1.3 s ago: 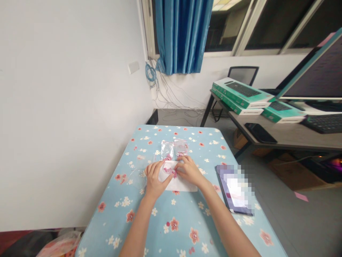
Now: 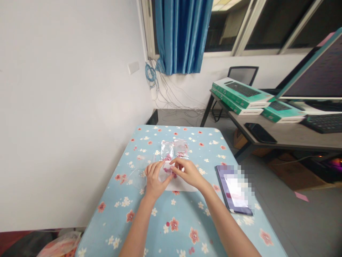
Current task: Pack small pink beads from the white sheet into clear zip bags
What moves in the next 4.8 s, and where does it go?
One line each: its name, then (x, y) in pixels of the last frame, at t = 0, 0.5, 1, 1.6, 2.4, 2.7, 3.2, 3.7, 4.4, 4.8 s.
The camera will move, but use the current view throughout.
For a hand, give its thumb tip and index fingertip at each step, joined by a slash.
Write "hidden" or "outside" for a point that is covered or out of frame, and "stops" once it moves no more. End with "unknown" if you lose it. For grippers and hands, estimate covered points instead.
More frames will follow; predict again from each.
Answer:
right hand: (172, 167)/(170, 166) (180, 172)/(175, 170) (179, 173)/(176, 173) (177, 165)/(177, 166) (173, 166)/(171, 165) (179, 168)/(177, 166) (177, 174)/(175, 174) (178, 176)/(175, 176) (177, 176)/(178, 176) (172, 166)/(172, 167)

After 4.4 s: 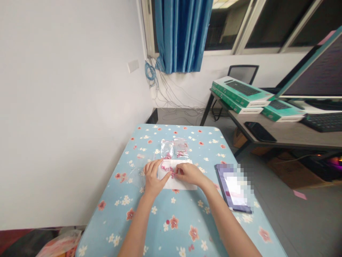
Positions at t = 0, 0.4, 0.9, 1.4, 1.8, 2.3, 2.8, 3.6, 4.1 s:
clear zip bag: (164, 168) (166, 168) (165, 169) (167, 169) (168, 172) (167, 173) (167, 173) (167, 177) (169, 174)
left hand: (169, 171)/(163, 160) (170, 172)/(164, 160) (167, 171)/(163, 160) (164, 167)/(163, 161) (163, 167)/(163, 170) (168, 170)/(167, 170) (162, 166)/(164, 169) (168, 171)/(167, 173) (165, 168)/(170, 167)
right hand: (177, 175)/(178, 175) (172, 165)/(172, 165) (168, 173)/(174, 173) (174, 168)/(175, 172) (175, 166)/(177, 171) (171, 170)/(173, 172) (172, 168)/(173, 170) (169, 171)/(170, 173) (171, 166)/(174, 167)

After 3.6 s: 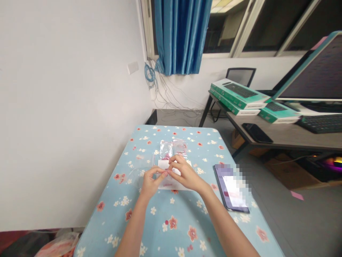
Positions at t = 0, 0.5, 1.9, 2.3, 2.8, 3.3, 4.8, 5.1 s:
clear zip bag: (166, 178) (168, 175) (167, 151) stops
clear zip bag: hidden hidden hidden (150, 161) (149, 162) (152, 163) (159, 170) (159, 171)
left hand: (167, 172)/(167, 174) (164, 168)/(169, 168) (161, 143)/(161, 143) (150, 159)/(148, 149) (154, 167)/(154, 155) (157, 166)/(155, 153) (166, 174)/(161, 156) (164, 173)/(161, 158)
right hand: (168, 172)/(169, 173) (170, 166)/(173, 167) (171, 144)/(172, 142) (166, 161)/(165, 160) (165, 166)/(163, 159) (161, 164)/(161, 158) (166, 171)/(163, 172) (164, 174)/(162, 169)

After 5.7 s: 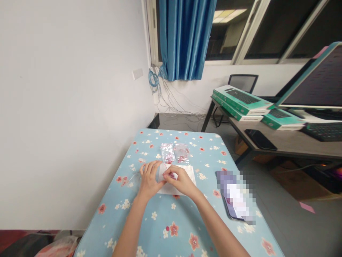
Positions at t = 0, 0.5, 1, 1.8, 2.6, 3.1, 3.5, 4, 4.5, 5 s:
right hand: (165, 175)/(164, 178) (165, 178)/(162, 170) (176, 179)/(175, 177) (173, 172)/(172, 172) (174, 181)/(178, 181) (175, 183)/(176, 183) (176, 179)/(176, 180) (169, 172)/(169, 174) (175, 177)/(177, 178) (174, 179)/(177, 181)

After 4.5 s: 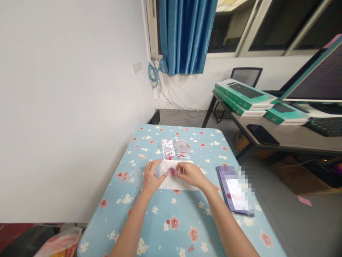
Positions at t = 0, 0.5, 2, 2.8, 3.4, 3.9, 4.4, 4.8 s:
right hand: (176, 173)/(177, 173) (174, 175)/(177, 176) (177, 172)/(177, 172) (177, 167)/(177, 168) (169, 170)/(169, 171) (174, 167)/(173, 166) (175, 172)/(175, 171) (175, 172)/(175, 172)

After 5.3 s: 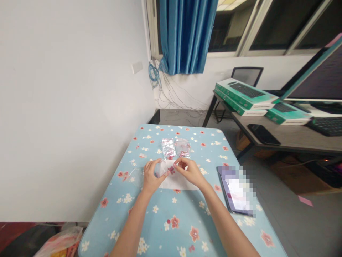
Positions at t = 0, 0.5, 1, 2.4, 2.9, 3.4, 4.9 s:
right hand: (175, 166)/(175, 166) (169, 169)/(169, 169) (177, 170)/(177, 169) (170, 168)/(169, 169) (170, 169)/(169, 168) (173, 174)/(174, 173) (172, 168)/(171, 167)

